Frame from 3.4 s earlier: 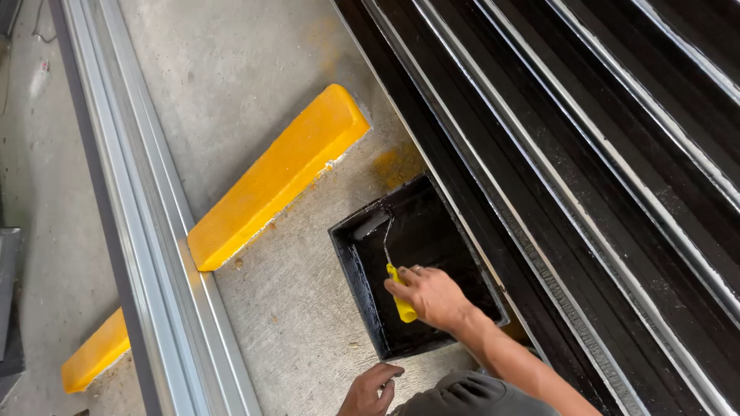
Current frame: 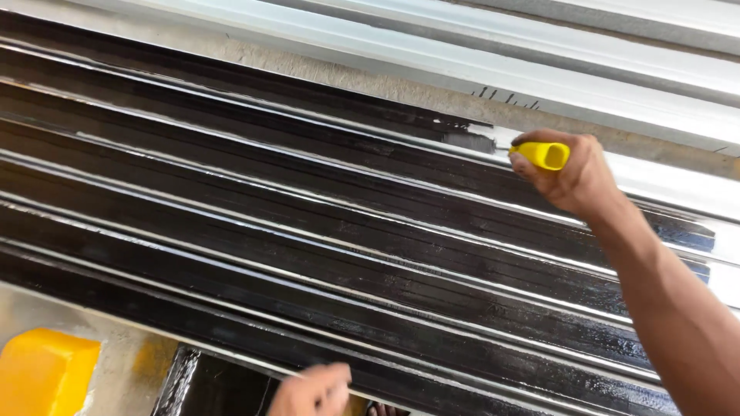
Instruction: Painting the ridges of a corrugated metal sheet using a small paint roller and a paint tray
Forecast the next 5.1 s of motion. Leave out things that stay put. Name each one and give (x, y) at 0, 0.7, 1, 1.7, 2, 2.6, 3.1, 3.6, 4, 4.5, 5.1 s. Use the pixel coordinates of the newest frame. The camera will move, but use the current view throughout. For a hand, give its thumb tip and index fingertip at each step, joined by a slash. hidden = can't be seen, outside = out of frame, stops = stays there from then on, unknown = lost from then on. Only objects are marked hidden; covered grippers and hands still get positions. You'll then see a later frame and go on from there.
small paint roller with yellow handle: (510, 149) (545, 155) (525, 167) (549, 170) (580, 170) (645, 177) (662, 185) (716, 193) (737, 197) (728, 211) outside
left hand: (341, 391)/(353, 382) (365, 149)/(360, 113) (366, 148)/(358, 107) (367, 155)/(358, 110) (368, 156)/(360, 111) (368, 155)/(358, 111) (371, 151)/(360, 106) (376, 155)/(362, 114) stops
right hand: (512, 156)/(514, 149) (543, 173)/(549, 155) (525, 197)/(526, 177) (548, 191)/(552, 173) (582, 189)/(583, 176) (659, 196)/(660, 179) (666, 206)/(667, 190) (723, 210)/(721, 196) outside (730, 237)/(732, 217) outside

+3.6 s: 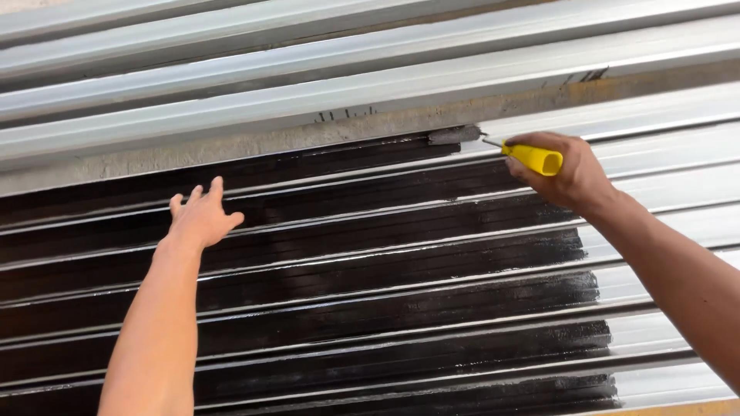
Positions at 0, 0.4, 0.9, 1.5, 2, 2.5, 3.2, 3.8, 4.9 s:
small paint roller with yellow handle: (501, 147) (514, 145) (525, 155) (580, 138) (600, 142) (628, 141) (622, 110) (583, 127) (481, 154)
right hand: (510, 160)/(508, 146) (522, 157)/(520, 141) (535, 177)/(532, 158) (594, 150)/(593, 138) (609, 161)/(609, 143) (653, 157)/(642, 138) (639, 117)/(639, 103) (592, 136)/(595, 125) (485, 172)/(488, 156)

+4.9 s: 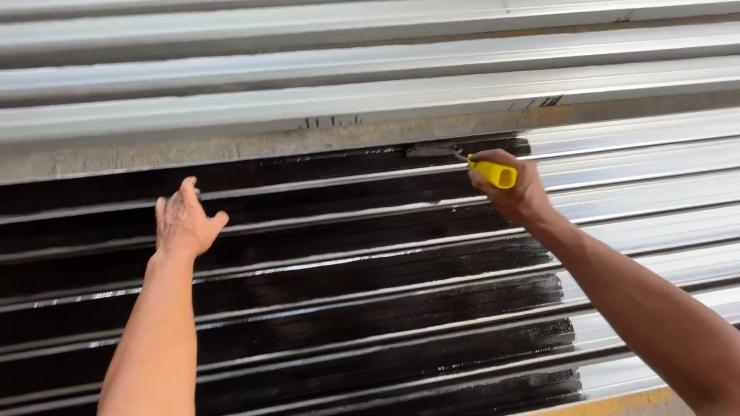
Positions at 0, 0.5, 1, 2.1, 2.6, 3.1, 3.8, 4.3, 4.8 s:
small paint roller with yellow handle: (467, 161) (428, 165) (418, 161) (355, 173) (307, 181) (266, 203) (253, 189) (239, 187) (260, 178)
right hand: (471, 177)/(473, 162) (433, 181)/(436, 164) (422, 171)/(424, 159) (361, 187)/(359, 174) (315, 200)/(312, 185) (270, 218)/(265, 204) (256, 203)/(253, 191) (229, 175)/(236, 173) (259, 175)/(258, 163)

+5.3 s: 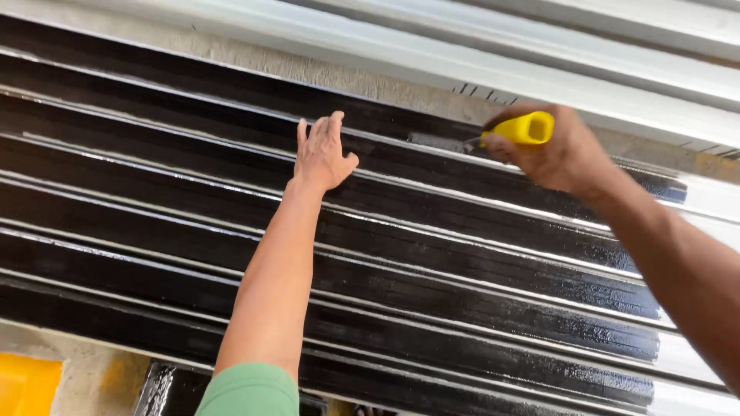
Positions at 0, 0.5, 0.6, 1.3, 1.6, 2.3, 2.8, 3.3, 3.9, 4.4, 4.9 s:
small paint roller with yellow handle: (481, 140) (510, 154) (518, 159) (576, 171) (604, 169) (669, 154) (661, 180) (727, 183) (687, 189) (712, 190) (727, 192)
right hand: (486, 138)/(483, 132) (515, 159)/(513, 151) (527, 168)/(524, 157) (587, 176)/(584, 165) (620, 178)/(614, 163) (688, 161)/(682, 145) (680, 186)/(674, 170) outside (687, 200)/(676, 188) (722, 203)/(709, 190) outside/(738, 185)

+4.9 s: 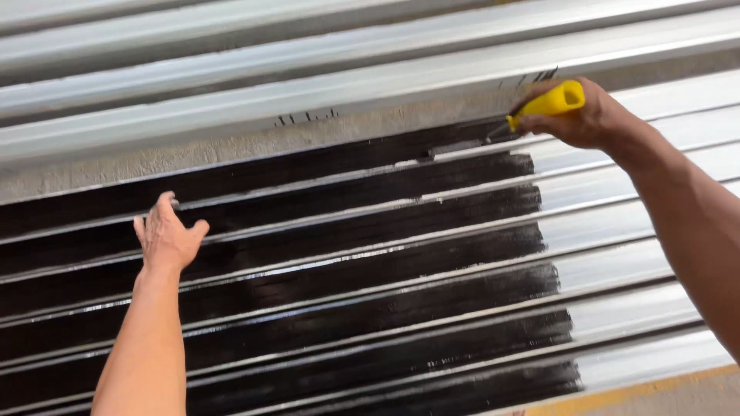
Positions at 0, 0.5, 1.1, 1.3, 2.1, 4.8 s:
small paint roller with yellow handle: (508, 125) (501, 116) (537, 124) (562, 111) (574, 128) hidden
left hand: (205, 224)/(173, 197) (203, 221)/(171, 194) (203, 221)/(170, 197) (201, 222)/(170, 198) (203, 220)/(173, 198) outside
right hand: (520, 125)/(514, 115) (513, 113)/(507, 101) (552, 130)/(543, 116) (586, 114)/(571, 99) (600, 123)/(588, 110) unknown

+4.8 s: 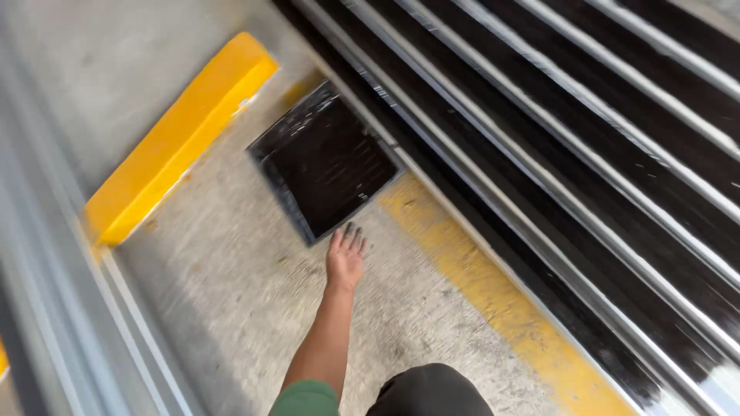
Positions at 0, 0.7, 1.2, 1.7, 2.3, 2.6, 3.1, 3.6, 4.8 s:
black paint tray: (326, 162) (348, 223) (487, 380) outside (514, 414) (513, 413) (505, 410) stops
left hand: (339, 232)/(343, 228) (370, 275)/(370, 279) outside outside outside outside outside outside outside

